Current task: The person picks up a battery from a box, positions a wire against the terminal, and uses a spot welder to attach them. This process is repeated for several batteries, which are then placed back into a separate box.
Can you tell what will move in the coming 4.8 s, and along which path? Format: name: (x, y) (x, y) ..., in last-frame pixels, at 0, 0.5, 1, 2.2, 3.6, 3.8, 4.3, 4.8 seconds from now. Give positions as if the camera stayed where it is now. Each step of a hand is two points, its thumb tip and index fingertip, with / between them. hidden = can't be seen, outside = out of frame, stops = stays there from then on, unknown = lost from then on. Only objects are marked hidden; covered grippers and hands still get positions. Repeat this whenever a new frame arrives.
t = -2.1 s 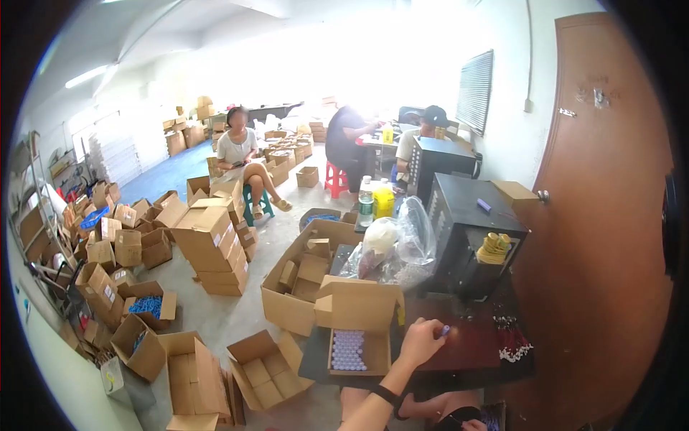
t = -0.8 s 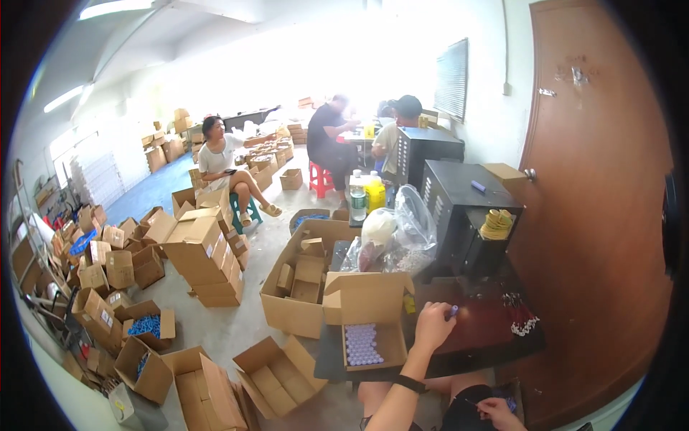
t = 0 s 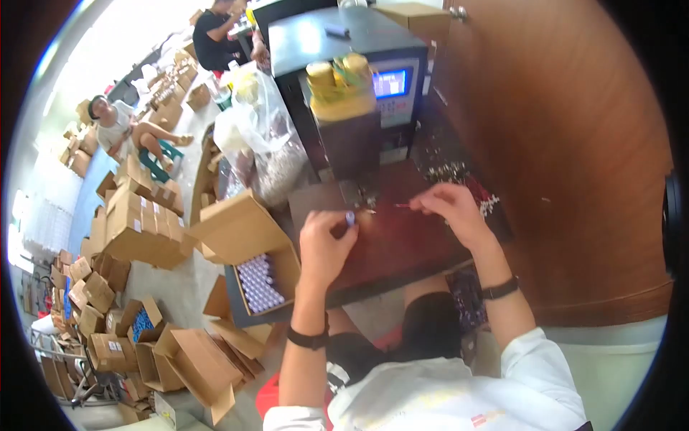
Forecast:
red wire with white connector: (407, 205) (399, 199) (395, 194) (397, 204) (381, 214) stops
left hand: (353, 227)/(345, 219) (363, 222)/(356, 214) (363, 222)/(358, 211) (355, 219)/(341, 218) (364, 218)/(355, 216) (366, 217)/(357, 214) (366, 218)/(357, 215) (361, 218)/(352, 218)
right hand: (426, 200)/(420, 205) (414, 190)/(409, 193) (413, 184)/(407, 187) (411, 203)/(408, 207) (387, 218)/(390, 214) stops

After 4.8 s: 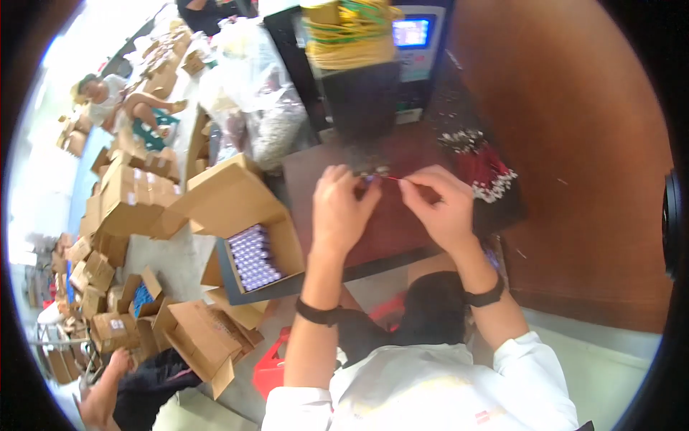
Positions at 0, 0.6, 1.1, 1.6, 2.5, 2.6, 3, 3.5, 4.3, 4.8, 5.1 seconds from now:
purple cylindrical battery: (369, 180) (485, 221) hidden hidden hidden hidden hidden hidden hidden hidden hidden
red wire with white connector: (395, 179) (500, 215) hidden hidden hidden hidden hidden hidden hidden hidden hidden
purple cylindrical battery: hidden hidden hidden hidden hidden hidden (309, 222) (347, 200) (372, 176) stops
red wire with white connector: hidden hidden hidden hidden hidden hidden (535, 169) (444, 161) (436, 147) (434, 149) (443, 148)
left hand: (374, 184)/(363, 184) (398, 202)/(386, 195) (361, 194)/(364, 186) (359, 192)/(360, 185) (272, 253)/(265, 247) (274, 251)/(267, 246) (302, 216)/(296, 212) (355, 207)/(346, 196) (377, 182)/(367, 176) (378, 182)/(368, 177) (373, 183)/(361, 174)
right hand: (405, 183)/(410, 180) (512, 211)/(507, 208) (512, 272)/(512, 270) (488, 199)/(492, 197) (501, 210)/(501, 210) (503, 208)/(505, 212) (546, 190)/(538, 185) (464, 175)/(455, 181) (452, 162)/(444, 169) (452, 165)/(445, 170) (456, 168)/(447, 169)

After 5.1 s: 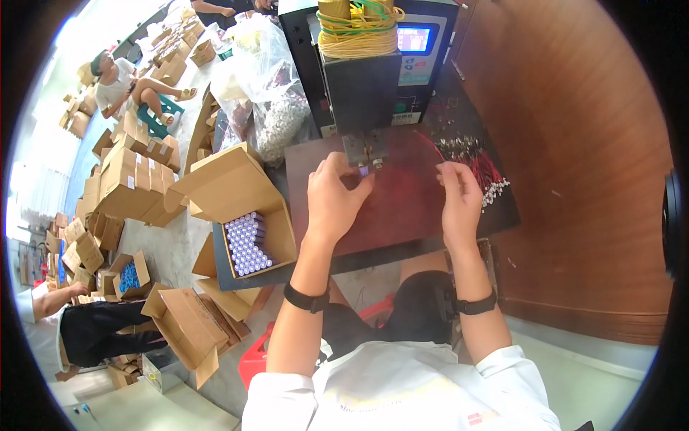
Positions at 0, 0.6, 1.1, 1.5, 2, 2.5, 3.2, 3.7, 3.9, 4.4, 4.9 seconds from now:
purple cylindrical battery: (364, 170) (363, 173) (365, 173) (365, 172) (366, 172) (365, 172) (389, 197) hidden hidden hidden hidden
red wire with white connector: (434, 148) (394, 179) (387, 189) (383, 190) (384, 190) (383, 191) (421, 206) hidden hidden hidden hidden
left hand: (365, 177)/(354, 168) (367, 180)/(357, 179) (369, 180)/(359, 179) (370, 177)/(357, 178) (371, 177)/(359, 178) (373, 179)/(363, 177) (383, 205)/(379, 184) (375, 197)/(371, 190) (356, 187)/(352, 186) (259, 233)/(246, 227) (258, 228)/(254, 225)
right hand: (446, 167)/(438, 168) (410, 195)/(413, 195) (402, 203)/(405, 199) (400, 204)/(404, 199) (398, 207)/(404, 203) (398, 205)/(403, 201) (436, 214)/(440, 216) (493, 268)/(499, 266) (476, 220)/(484, 217) (489, 222)/(489, 221) (512, 223)/(508, 222)

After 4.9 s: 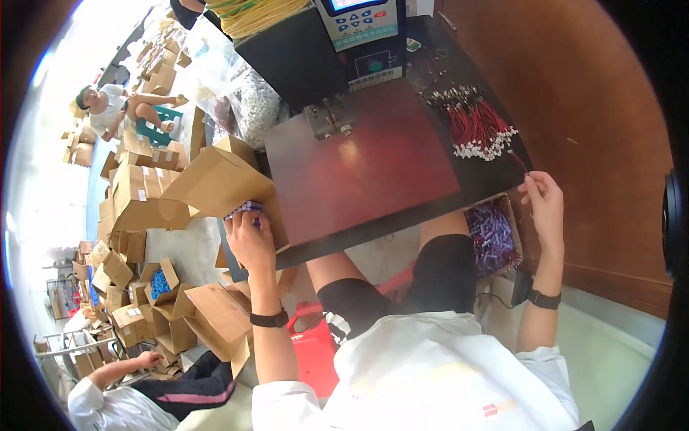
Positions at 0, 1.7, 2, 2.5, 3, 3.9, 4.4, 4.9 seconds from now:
purple cylindrical battery: hidden (345, 142) (344, 142) (340, 151) (346, 143) (366, 154) hidden hidden
red wire with white connector: (520, 162) (393, 128) (391, 130) (386, 133) (370, 133) (387, 147) hidden hidden
left hand: (259, 217)/(254, 214) (351, 149)/(341, 143) (352, 148)/(343, 141) (347, 151)/(333, 147) (354, 150)/(345, 150) (365, 158)/(357, 147) (363, 161)/(359, 151) (257, 194)/(258, 188)
right hand: (526, 178)/(522, 176) (409, 132)/(410, 131) unknown

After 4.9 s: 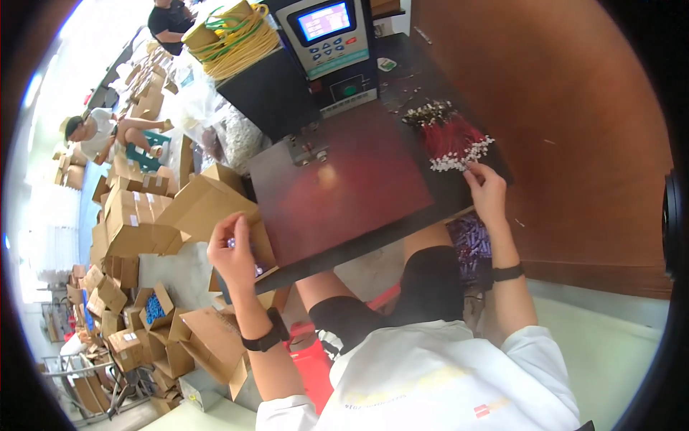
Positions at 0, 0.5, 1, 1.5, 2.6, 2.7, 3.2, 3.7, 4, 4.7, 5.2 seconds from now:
purple cylindrical battery: hidden (237, 235) (249, 214) (296, 193) (324, 165) (324, 165) (322, 172) (324, 166) (323, 167) (322, 168) (486, 198)
red wire with white connector: hidden hidden hidden (498, 155) (373, 143) (373, 143) (372, 150) (350, 159) (348, 161) (346, 163) (500, 199)
left hand: (243, 220)/(243, 214) (243, 234)/(232, 232) (246, 213)/(239, 216) (304, 196)/(294, 191) (327, 173)/(313, 169) (328, 173)/(313, 169) (326, 174)/(315, 176) (332, 173)/(324, 180) (332, 173)/(324, 178) (331, 172)/(320, 178) (342, 188)/(336, 181)
right hand: (468, 172)/(471, 164) (459, 172)/(466, 169) (464, 177)/(469, 169) (506, 169)/(505, 167) (392, 145)/(392, 149) (392, 146)/(392, 149) (391, 155)/(390, 157) (367, 163)/(369, 165) (365, 165)/(367, 164) (365, 168)/(369, 166) (506, 200)/(505, 207)

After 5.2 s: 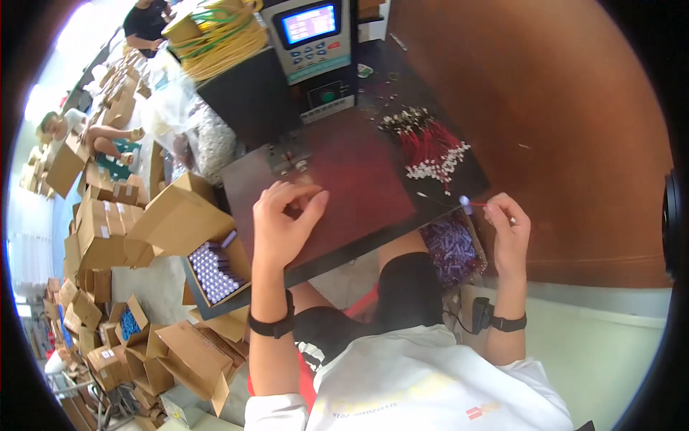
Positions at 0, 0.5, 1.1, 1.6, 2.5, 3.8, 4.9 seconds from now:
purple cylindrical battery: (466, 205) (487, 229) (383, 267) (371, 281) (303, 177) hidden hidden
red wire with white connector: (480, 205) (499, 237) (415, 261) (417, 272) (335, 186) (349, 193) hidden
left hand: (321, 197)/(315, 190) (385, 255)/(380, 237) (394, 269)/(384, 253) (382, 285)/(379, 270) (314, 180)/(303, 179) (311, 177)/(304, 175) (343, 197)/(333, 193)
right hand: (487, 206)/(485, 213) (511, 237)/(508, 244) (436, 250)/(425, 240) (436, 235)/(431, 215) (335, 171)/(337, 174) (331, 169)/(333, 170) (469, 214)/(472, 213)

